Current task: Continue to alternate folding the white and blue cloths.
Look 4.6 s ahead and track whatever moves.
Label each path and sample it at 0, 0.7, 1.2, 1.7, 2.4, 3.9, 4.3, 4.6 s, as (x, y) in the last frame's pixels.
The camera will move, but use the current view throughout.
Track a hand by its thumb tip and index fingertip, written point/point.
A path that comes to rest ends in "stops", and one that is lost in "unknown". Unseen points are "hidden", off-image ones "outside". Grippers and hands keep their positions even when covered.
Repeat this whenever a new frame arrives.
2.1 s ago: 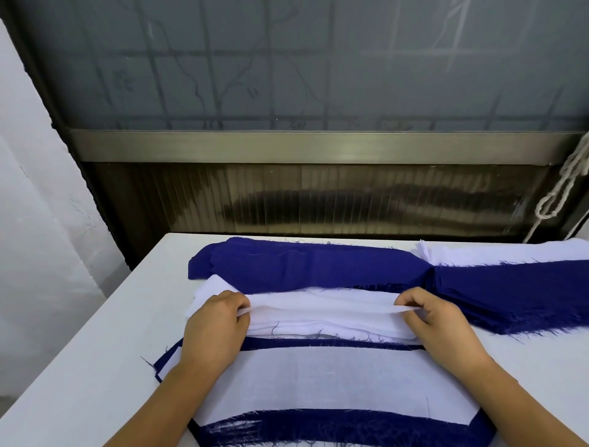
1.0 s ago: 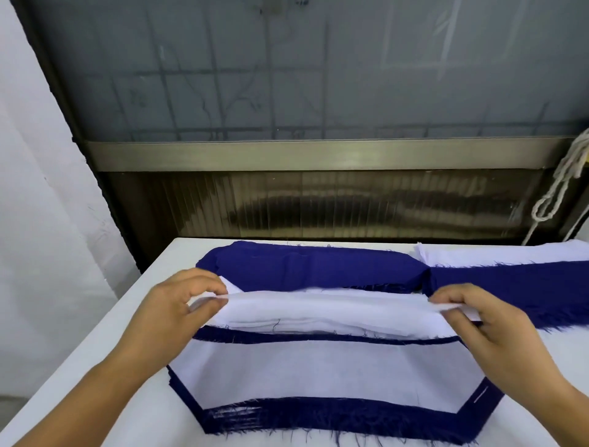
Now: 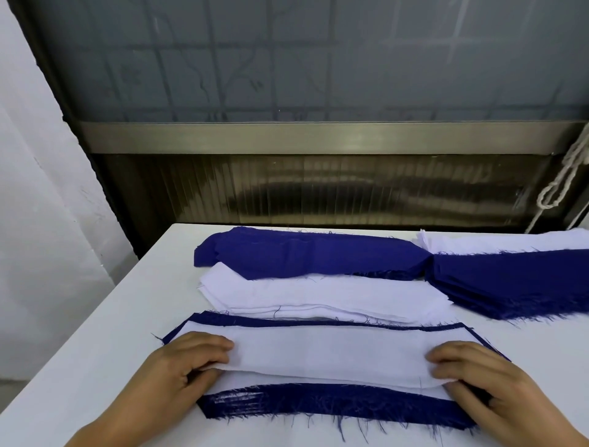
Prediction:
blue cloth strip: (320, 253) (320, 253) (320, 253) (320, 250) (324, 277) (330, 351) stops
left hand: (225, 369)/(231, 363) (271, 336)/(260, 344) (284, 270)/(283, 244) (289, 271)/(283, 250) (247, 269)/(254, 269) (231, 371)/(234, 365) (229, 378)/(233, 370) (232, 376)/(234, 374)
right hand: (442, 369)/(433, 375) (395, 340)/(403, 351) (382, 269)/(376, 248) (387, 262)/(381, 261) (392, 285)/(397, 287) (444, 369)/(438, 365) (446, 371)/(441, 370) (444, 373)/(440, 374)

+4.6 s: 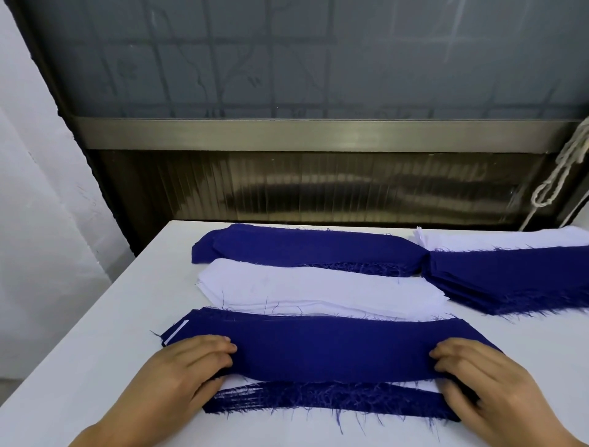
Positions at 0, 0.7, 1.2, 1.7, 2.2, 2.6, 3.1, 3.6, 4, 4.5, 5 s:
blue cloth strip: (318, 246) (318, 246) (318, 246) (318, 246) (319, 243) (319, 243) (319, 242) (320, 241) (320, 240) (319, 239) (321, 305)
left hand: (231, 371)/(233, 369) (312, 298)/(307, 304) (291, 283)/(288, 271) (280, 261)/(277, 240) (285, 259)/(281, 239) (279, 258)/(282, 249) (301, 270)/(314, 259) (303, 272)/(321, 254) (302, 269)/(300, 246) (261, 253)/(261, 247) (226, 281)/(234, 270)
right hand: (440, 367)/(436, 367) (351, 312)/(356, 321) (406, 302)/(410, 309) (370, 262)/(364, 247) (374, 255)/(368, 256) (370, 257)/(367, 257) (374, 251)/(369, 256) (372, 248)/(369, 256) (371, 250)/(368, 257) (377, 254)/(369, 251) (404, 284)/(401, 295)

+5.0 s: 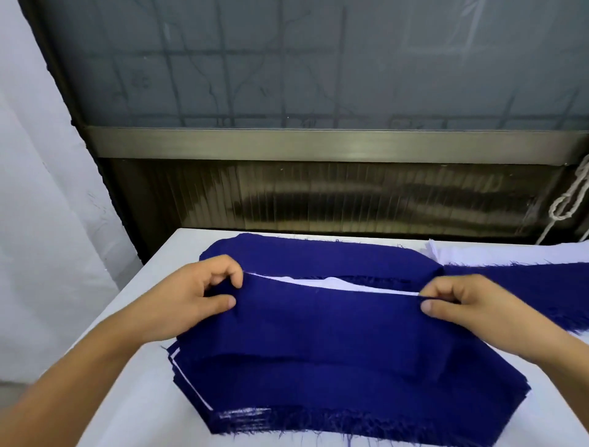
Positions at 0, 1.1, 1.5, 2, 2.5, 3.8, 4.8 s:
blue cloth strip: (333, 324) (346, 385) (347, 386) (351, 393) stops
white cloth strip: (336, 284) (336, 284) (336, 284) (336, 284) (336, 284) (334, 302) (339, 361)
left hand: (234, 296)/(243, 285) (218, 399)/(233, 390) (234, 398)/(234, 394) (284, 347)/(269, 355) (290, 301)/(294, 280) (284, 299)/(290, 298) (249, 324)/(247, 333)
right hand: (419, 302)/(416, 314) (471, 385)/(461, 389) (467, 400)/(467, 402) (390, 358)/(406, 370) (387, 318)/(388, 307) (400, 306)/(397, 312) (427, 338)/(436, 352)

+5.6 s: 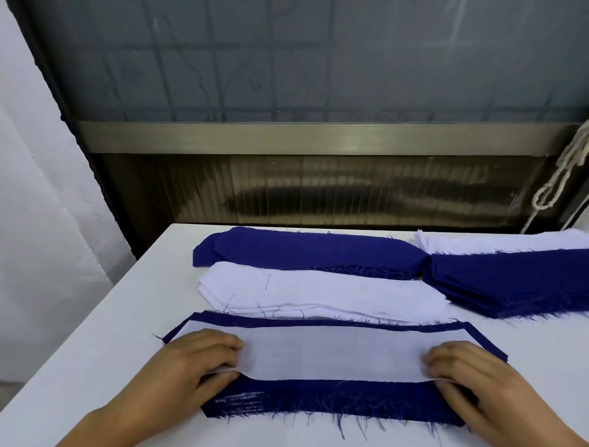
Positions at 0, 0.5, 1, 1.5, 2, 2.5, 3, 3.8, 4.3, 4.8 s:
white cloth strip: (323, 290) (323, 290) (323, 290) (323, 290) (324, 288) (324, 285) (324, 286) (330, 331) (327, 354) (329, 355)
left hand: (239, 374)/(236, 373) (236, 380)/(237, 370) (247, 304)/(246, 304) (290, 302)/(289, 278) (284, 289)/(289, 287) (281, 292)/(281, 294) (255, 287)/(260, 290) (231, 299)/(234, 305) (221, 369)/(222, 364) (231, 382)/(221, 383)
right hand: (434, 372)/(426, 375) (436, 384)/(438, 384) (405, 307)/(416, 313) (363, 312)/(362, 295) (374, 292)/(368, 296) (376, 298)/(375, 299) (391, 293)/(384, 293) (427, 310)/(427, 321) (443, 372)/(425, 370) (441, 383)/(428, 378)

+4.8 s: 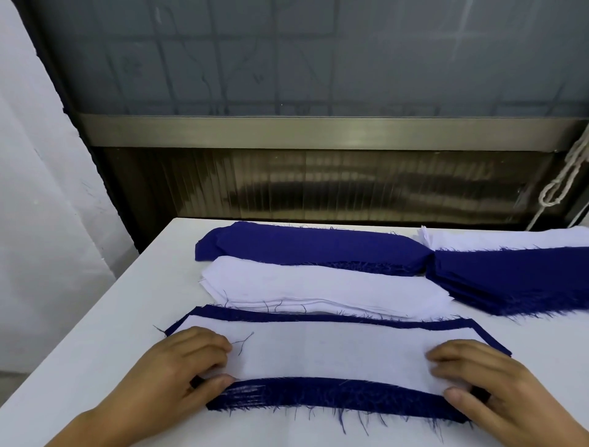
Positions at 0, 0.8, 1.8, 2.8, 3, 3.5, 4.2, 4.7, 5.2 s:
blue cloth strip: (323, 245) (323, 245) (321, 241) (321, 240) (321, 240) (322, 238) (327, 320) (332, 333) (335, 348)
left hand: (232, 375)/(223, 376) (248, 299)/(241, 310) (278, 250)/(283, 240) (297, 260)/(284, 243) (294, 257)/(292, 243) (227, 242)/(236, 236) (194, 305)/(211, 314) (192, 336)/(207, 340) (189, 356)/(209, 342)
right hand: (443, 379)/(430, 374) (418, 304)/(420, 312) (378, 252)/(372, 254) (371, 253)/(369, 253) (367, 253)/(367, 254) (384, 252)/(379, 250) (430, 319)/(430, 327) (446, 352)/(434, 358) (455, 366)/(447, 369)

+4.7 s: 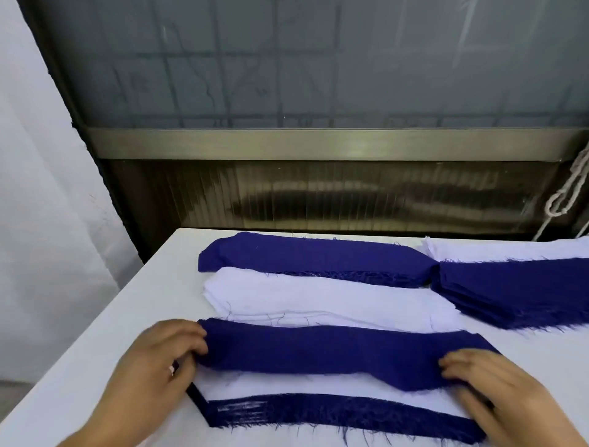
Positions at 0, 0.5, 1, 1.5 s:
blue cloth strip: (335, 350) (338, 364) (338, 368) (341, 371)
left hand: (194, 352)/(209, 355) (191, 371)/(210, 357) (189, 375)/(211, 366) (210, 360)/(228, 356)
right hand: (452, 370)/(440, 375) (462, 385)/(454, 387) (457, 393)/(454, 391) (445, 394)/(450, 400)

